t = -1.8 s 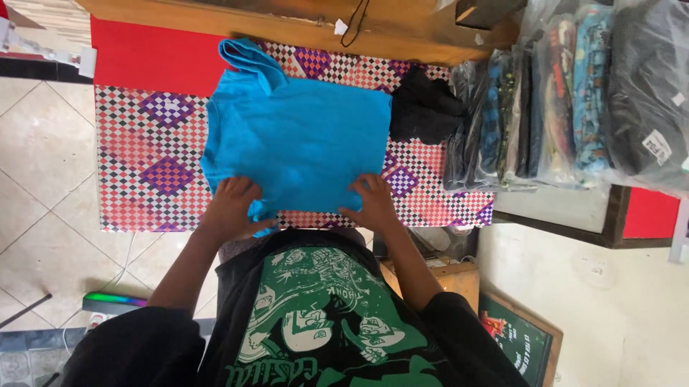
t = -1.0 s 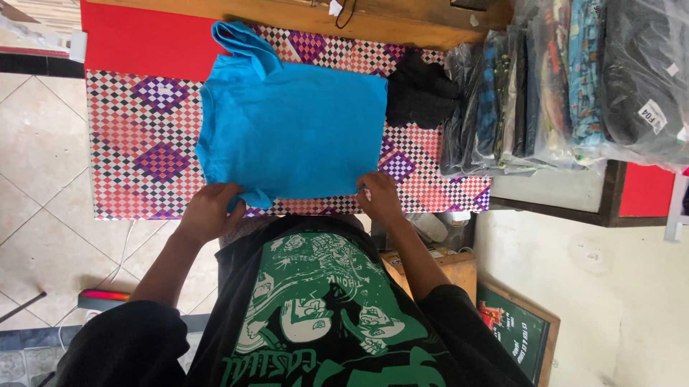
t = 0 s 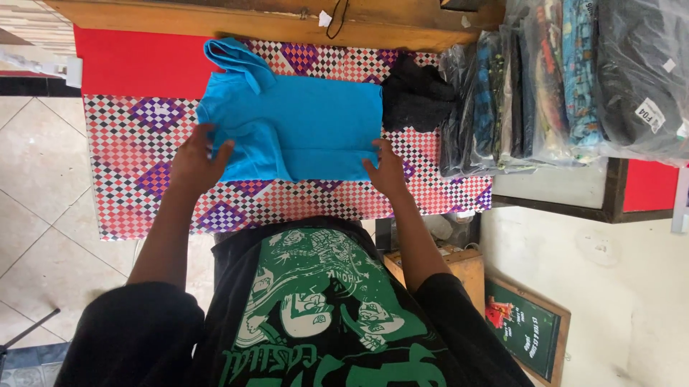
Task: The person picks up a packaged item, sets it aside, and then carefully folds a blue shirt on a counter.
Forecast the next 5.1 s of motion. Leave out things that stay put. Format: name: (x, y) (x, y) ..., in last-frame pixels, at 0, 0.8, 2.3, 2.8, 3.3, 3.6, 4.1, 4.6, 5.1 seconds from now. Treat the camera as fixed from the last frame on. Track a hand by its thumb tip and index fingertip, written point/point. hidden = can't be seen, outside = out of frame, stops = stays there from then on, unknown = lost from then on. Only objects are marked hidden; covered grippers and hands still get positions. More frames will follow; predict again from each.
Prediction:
blue T-shirt: (291, 125) (287, 128) (290, 128) (285, 127) (285, 125) (290, 126) (286, 129) (290, 146) (289, 148)
left hand: (231, 142)/(214, 130) (220, 175)/(208, 169) (239, 156)/(234, 152) (272, 169)/(273, 144) (261, 166)/(259, 139) (224, 103)/(211, 81) (219, 100)/(217, 86) (216, 128)/(222, 123) (216, 125)/(211, 131)
right hand: (365, 158)/(373, 142) (329, 161)/(338, 158) (356, 164)/(361, 157) (332, 159)/(335, 135) (350, 157)/(359, 131) (356, 113)/(355, 93) (366, 106)/(364, 103) (371, 140)/(366, 138) (367, 131)/(379, 122)

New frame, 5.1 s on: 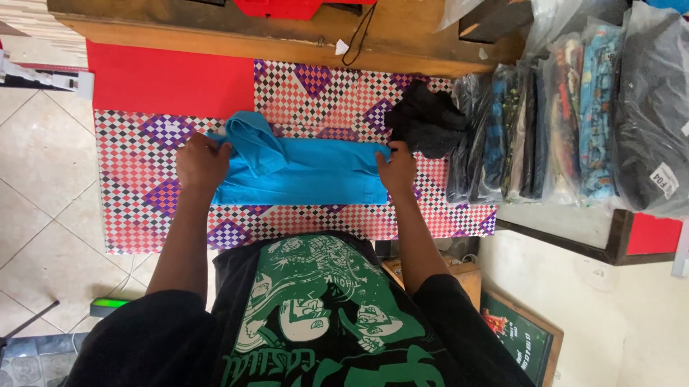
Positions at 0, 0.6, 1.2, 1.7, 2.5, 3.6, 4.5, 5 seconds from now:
left hand: (227, 146)/(222, 151) (232, 146)/(227, 151) (225, 142)/(207, 135) (231, 149)/(232, 142) (242, 161)/(223, 140) (224, 155)/(226, 156) (241, 146)/(239, 142) (238, 145)/(219, 152)
right hand: (377, 155)/(390, 146) (373, 162)/(384, 167) (383, 155)/(393, 140) (303, 163)/(300, 150) (330, 172)/(343, 168) (352, 237)/(345, 209) (376, 159)/(381, 160) (374, 157)/(394, 147)

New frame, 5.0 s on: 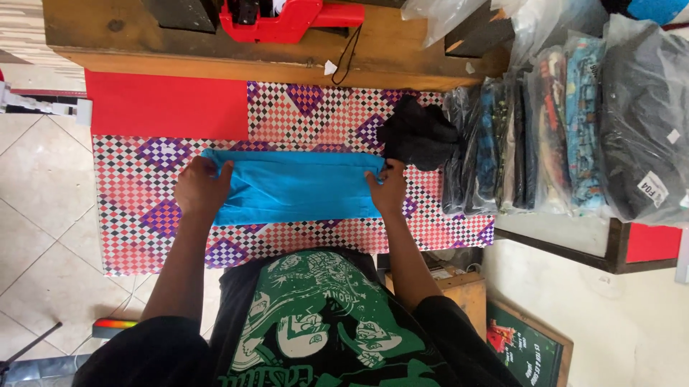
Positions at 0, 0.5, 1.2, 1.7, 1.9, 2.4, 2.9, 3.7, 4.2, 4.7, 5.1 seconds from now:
blue T-shirt: (297, 187) (294, 183) (297, 182) (292, 181) (287, 178) (280, 187) (268, 184) (280, 170) (301, 168) (297, 184) (297, 184)
left hand: (233, 164)/(214, 171) (209, 151)/(211, 155) (302, 190)/(301, 163) (266, 173)/(249, 142) (322, 199)/(321, 164) (316, 165)/(322, 164) (270, 173)/(255, 148) (244, 147)/(271, 137) (267, 204)/(261, 193) (264, 197)/(263, 201) (269, 162)/(263, 168)
right hand: (368, 172)/(388, 161) (380, 162)/(380, 166) (325, 182)/(338, 161) (339, 183)/(356, 161) (358, 181)/(392, 163) (331, 183)/(349, 163) (309, 188)/(323, 171) (298, 204)/(288, 188) (322, 204)/(332, 183) (324, 195)/(337, 183) (321, 157)/(327, 173)

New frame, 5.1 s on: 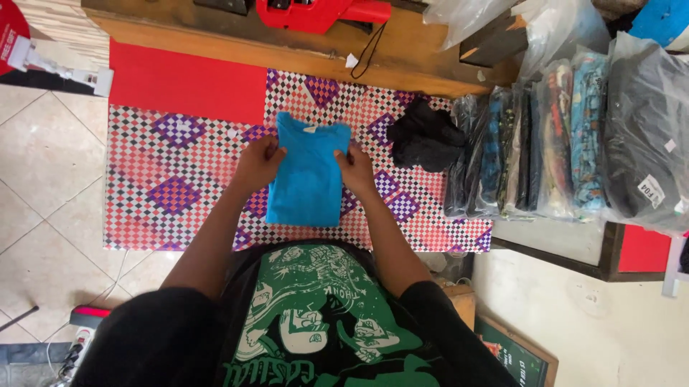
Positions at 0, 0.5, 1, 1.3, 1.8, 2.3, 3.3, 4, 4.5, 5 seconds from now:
blue T-shirt: (309, 172) (307, 158) (305, 157) (304, 155) (302, 152) (299, 147) (217, 123) stops
small black garment: (426, 137) (426, 137) (426, 137) (426, 137) (426, 137) (426, 137) (426, 137) (422, 141) (365, 152) (352, 168)
left hand: (284, 147)/(277, 154) (277, 137)/(269, 133) (280, 122)/(272, 116) (278, 113)/(278, 107) (266, 137)/(264, 127) (308, 181)/(312, 155) (269, 167)/(277, 142) (377, 158)/(378, 155) (363, 167)/(355, 152) (326, 175)/(327, 158)
right hand: (335, 146)/(340, 163) (335, 147)/(346, 142) (337, 129)/(347, 127) (333, 114)/(336, 125) (341, 152)/(349, 139) (320, 177)/(322, 156) (297, 160)/(307, 134) (407, 176)/(426, 147) (383, 169)/(395, 157) (372, 173)/(382, 155)

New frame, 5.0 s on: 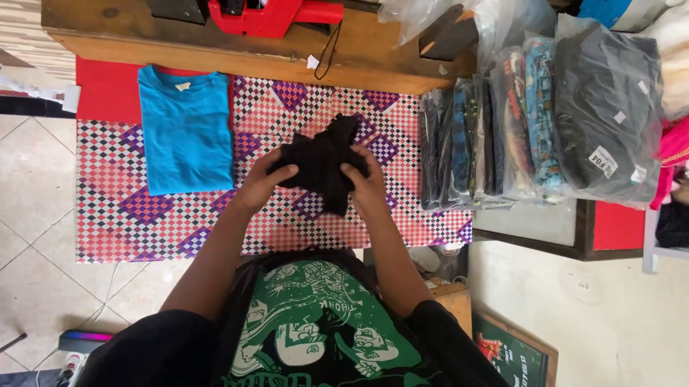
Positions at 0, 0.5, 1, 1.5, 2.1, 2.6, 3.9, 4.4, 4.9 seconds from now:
small black garment: (320, 164) (304, 170) (306, 182) (333, 177) (338, 191) (323, 177) (328, 179) stops
left hand: (293, 172)/(293, 155) (282, 181)/(268, 146) (306, 181)/(298, 152) (332, 174)/(331, 156) (337, 160)/(329, 154) (294, 147)/(295, 134) (309, 153)/(314, 120) (321, 150)/(323, 133) (324, 151)/(325, 159)
right hand: (338, 168)/(347, 149) (337, 187)/(354, 160) (335, 174)/(340, 168) (348, 176)/(352, 170) (340, 179)/(346, 151) (348, 174)/(351, 165) (331, 156)/(337, 148) (346, 159)/(342, 151) (353, 155)/(348, 148)

